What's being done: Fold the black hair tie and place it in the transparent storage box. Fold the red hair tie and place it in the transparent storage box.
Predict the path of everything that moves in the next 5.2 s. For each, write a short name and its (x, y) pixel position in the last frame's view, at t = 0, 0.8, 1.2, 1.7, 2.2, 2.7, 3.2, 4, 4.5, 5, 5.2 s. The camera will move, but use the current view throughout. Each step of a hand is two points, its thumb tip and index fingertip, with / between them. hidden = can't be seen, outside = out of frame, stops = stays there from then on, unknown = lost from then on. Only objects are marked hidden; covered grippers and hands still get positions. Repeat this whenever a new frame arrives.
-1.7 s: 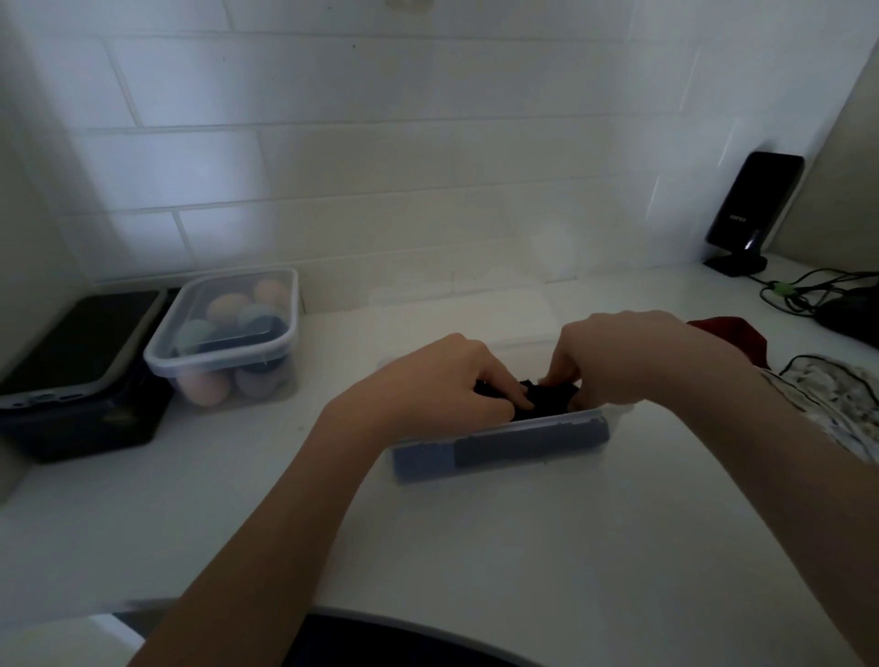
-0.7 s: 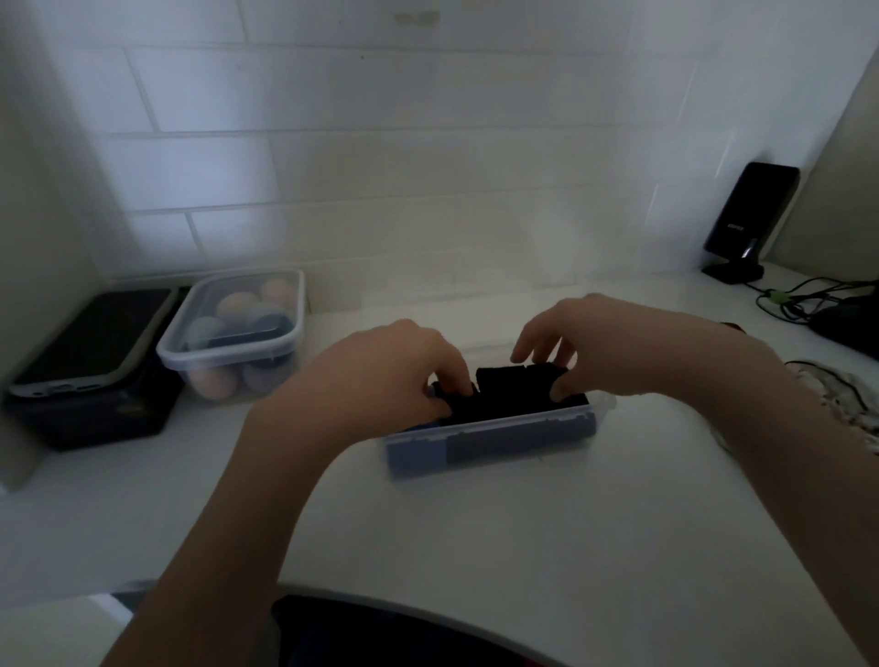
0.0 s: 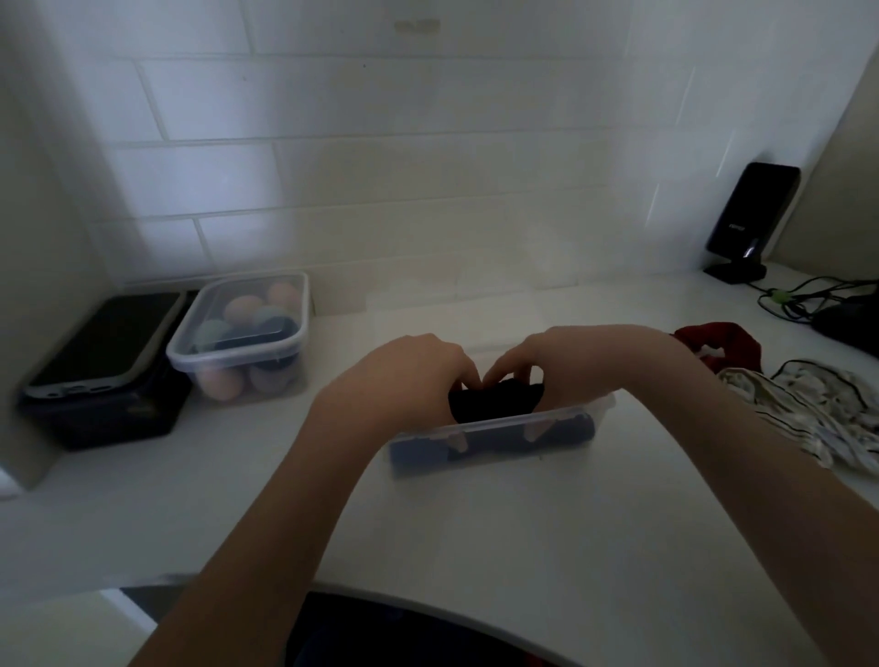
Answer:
red hair tie: (718, 348) (718, 348) (649, 334) (557, 290) (460, 265) (456, 262) (446, 279) (398, 384) (405, 405) (417, 419) (422, 420)
left hand: (476, 443)/(489, 386) (428, 308)/(437, 314) (425, 319)/(432, 331) (459, 297)/(465, 288) (456, 255)/(466, 256) (456, 286)/(453, 208) (463, 319)/(478, 267) (406, 397)/(430, 337) (409, 415)/(411, 373) (400, 414)/(405, 399) (403, 416)/(403, 404)
right hand: (512, 440)/(473, 384) (597, 368)/(608, 333) (589, 363)/(610, 308) (567, 265)/(556, 229) (505, 270)/(497, 234) (475, 288)/(482, 221) (485, 291)/(493, 258) (435, 389)/(409, 364) (431, 421)/(395, 367) (430, 433)/(403, 408) (424, 438)/(411, 416)

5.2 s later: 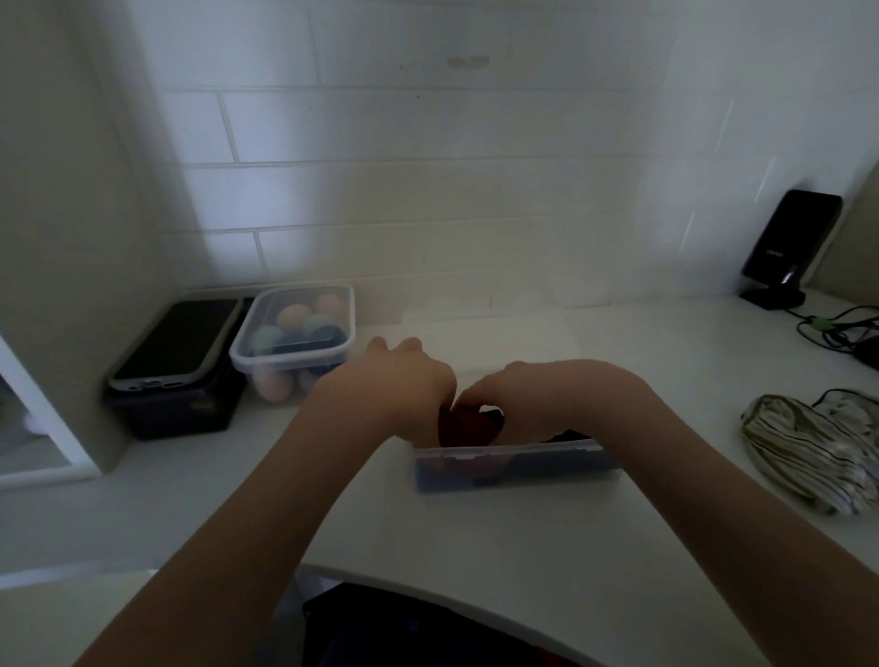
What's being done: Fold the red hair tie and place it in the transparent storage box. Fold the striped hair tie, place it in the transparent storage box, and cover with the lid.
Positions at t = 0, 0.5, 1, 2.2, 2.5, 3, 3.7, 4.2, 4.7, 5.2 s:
red hair tie: (468, 428) (468, 426) (469, 425) (471, 406) (473, 408) (498, 414) stops
striped hair tie: (814, 447) (814, 447) (814, 447) (814, 447) (814, 447) (876, 463) (665, 298) (564, 284) (571, 301) (538, 275)
left hand: (444, 424)/(442, 413) (436, 414)/(442, 406) (432, 419)/(444, 407) (429, 361)/(444, 366) (463, 373)/(469, 373) (481, 414)/(499, 410) (611, 326)/(628, 328) (509, 273)/(500, 291) (513, 276)/(489, 348) (467, 241)/(468, 200)
right hand: (464, 446)/(450, 425) (465, 452)/(444, 417) (466, 448)/(451, 420) (503, 384)/(476, 366) (658, 377)/(644, 358) (742, 427)/(695, 387) (642, 216)/(627, 157) (573, 242)/(572, 197) (618, 201)/(606, 243) (527, 299)/(554, 308)

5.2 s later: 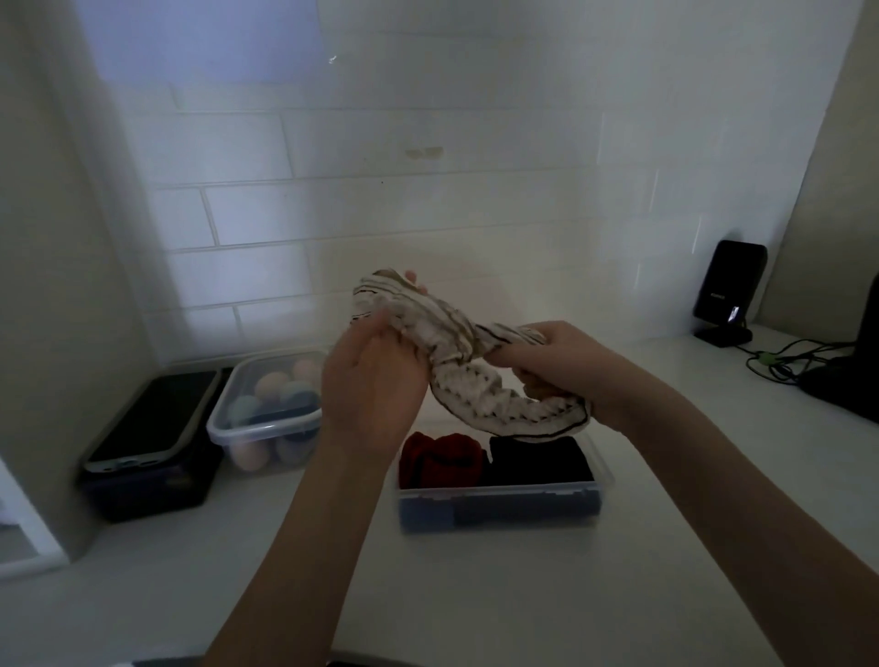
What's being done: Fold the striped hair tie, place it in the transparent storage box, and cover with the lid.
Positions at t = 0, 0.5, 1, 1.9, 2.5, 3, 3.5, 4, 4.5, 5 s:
striped hair tie: (464, 358) (465, 360) (486, 404) (514, 427) (535, 457) (531, 474) (543, 465) (540, 470) stops
left hand: (419, 319)/(422, 280) (473, 368)/(477, 356) (492, 417)/(488, 388) (494, 445)/(517, 405) (513, 467)/(523, 429) (502, 480)/(519, 444) (519, 463)/(511, 447) (489, 457)/(513, 443) (499, 481)/(504, 435) (507, 509)/(506, 439)
right hand: (484, 359)/(509, 367) (480, 342)/(455, 325) (471, 367)/(462, 384) (546, 402)/(506, 386) (557, 470)/(533, 424) (571, 464)/(548, 441) (561, 468)/(541, 439) (578, 465)/(552, 449) (569, 458)/(535, 439) (597, 467)/(546, 451)

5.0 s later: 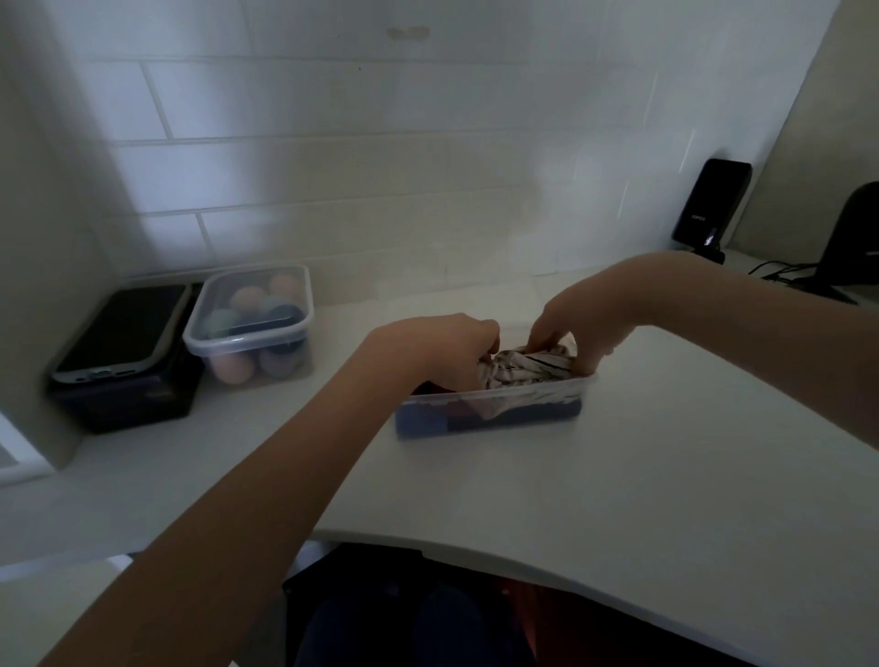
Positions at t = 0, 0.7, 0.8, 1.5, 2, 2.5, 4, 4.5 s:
red hair tie: (427, 373) (427, 373) (427, 373) (427, 373) (427, 373) (427, 373) (386, 335) (331, 292)
striped hair tie: (526, 374) (520, 373) (520, 371) (512, 362) (512, 362) (512, 362) (463, 324) (391, 288)
transparent storage box with hinged lid: (490, 396) (490, 396) (490, 396) (490, 396) (477, 379) (478, 382) (450, 346) (384, 306)
left hand: (494, 412)/(493, 350) (492, 403)/(497, 347) (494, 402)/(498, 351) (419, 316)/(368, 310) (351, 303)/(395, 303) (392, 322)/(405, 323) (444, 386)/(429, 345) (410, 328)/(381, 277)
right hand: (581, 371)/(531, 360) (564, 365)/(542, 361) (567, 369)/(540, 368) (533, 303)/(546, 308) (571, 279)/(532, 290) (541, 315)/(524, 323) (480, 360)/(462, 326) (412, 319)/(397, 289)

